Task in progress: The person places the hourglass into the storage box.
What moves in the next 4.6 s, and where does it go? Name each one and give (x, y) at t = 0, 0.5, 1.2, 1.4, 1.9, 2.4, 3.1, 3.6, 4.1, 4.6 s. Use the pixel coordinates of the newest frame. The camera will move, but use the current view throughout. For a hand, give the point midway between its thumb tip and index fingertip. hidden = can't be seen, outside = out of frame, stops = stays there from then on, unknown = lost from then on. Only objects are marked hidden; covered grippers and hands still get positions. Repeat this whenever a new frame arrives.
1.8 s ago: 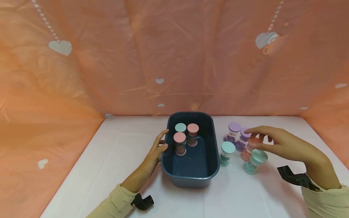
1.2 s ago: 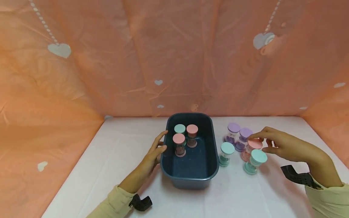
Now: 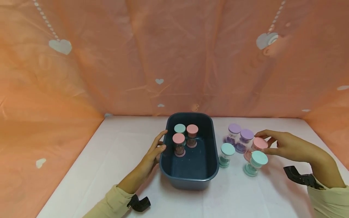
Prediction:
pink hourglass: (255, 149) (255, 148) (263, 146) (264, 146) (265, 143) (267, 140) (265, 138) (257, 129) (240, 123) (221, 119)
right hand: (257, 145) (255, 145) (262, 144) (263, 143) (265, 139) (265, 135) (264, 132) (256, 124) (240, 118) (220, 114)

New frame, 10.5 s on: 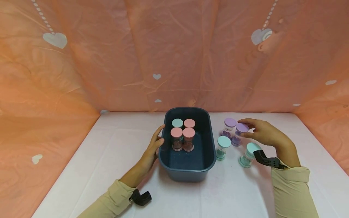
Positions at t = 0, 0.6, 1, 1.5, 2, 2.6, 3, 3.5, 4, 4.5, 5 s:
purple hourglass: (239, 134) (238, 133) (240, 129) (242, 128) (239, 125) (227, 120) (223, 121) (212, 122) (200, 129) (189, 137) (184, 143)
right hand: (236, 129) (237, 127) (239, 122) (240, 121) (239, 115) (225, 109) (222, 109) (209, 110) (195, 117) (182, 129) (177, 138)

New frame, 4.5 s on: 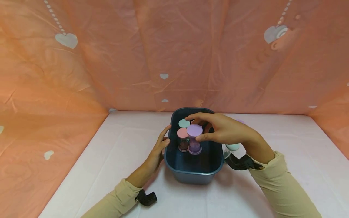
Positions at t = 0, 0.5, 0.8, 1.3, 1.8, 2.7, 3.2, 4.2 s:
purple hourglass: (195, 139) (189, 145) (189, 148) (181, 149) stops
right hand: (188, 131) (183, 140) (182, 145) (177, 147) (176, 150) (178, 147) (180, 144) (247, 143)

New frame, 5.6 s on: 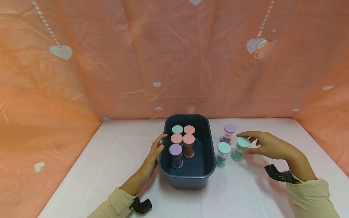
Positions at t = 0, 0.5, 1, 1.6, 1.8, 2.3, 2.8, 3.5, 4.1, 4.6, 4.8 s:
mint green hourglass: (240, 149) (240, 149) (241, 147) (242, 142) (242, 141) (242, 137) (242, 132) (239, 129) (232, 126) (221, 123) (216, 125)
right hand: (239, 145) (238, 145) (239, 140) (240, 135) (240, 134) (242, 130) (245, 126) (244, 122) (237, 119) (224, 117) (220, 118)

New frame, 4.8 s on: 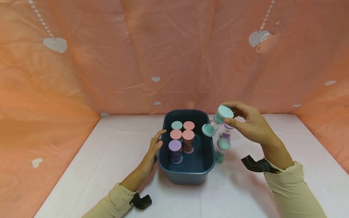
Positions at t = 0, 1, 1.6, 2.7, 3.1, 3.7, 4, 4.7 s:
mint green hourglass: (217, 121) (197, 134) (190, 144) (188, 152) stops
right hand: (221, 114) (195, 128) (182, 140) (184, 150) (185, 149) (201, 123) (219, 117) (224, 127)

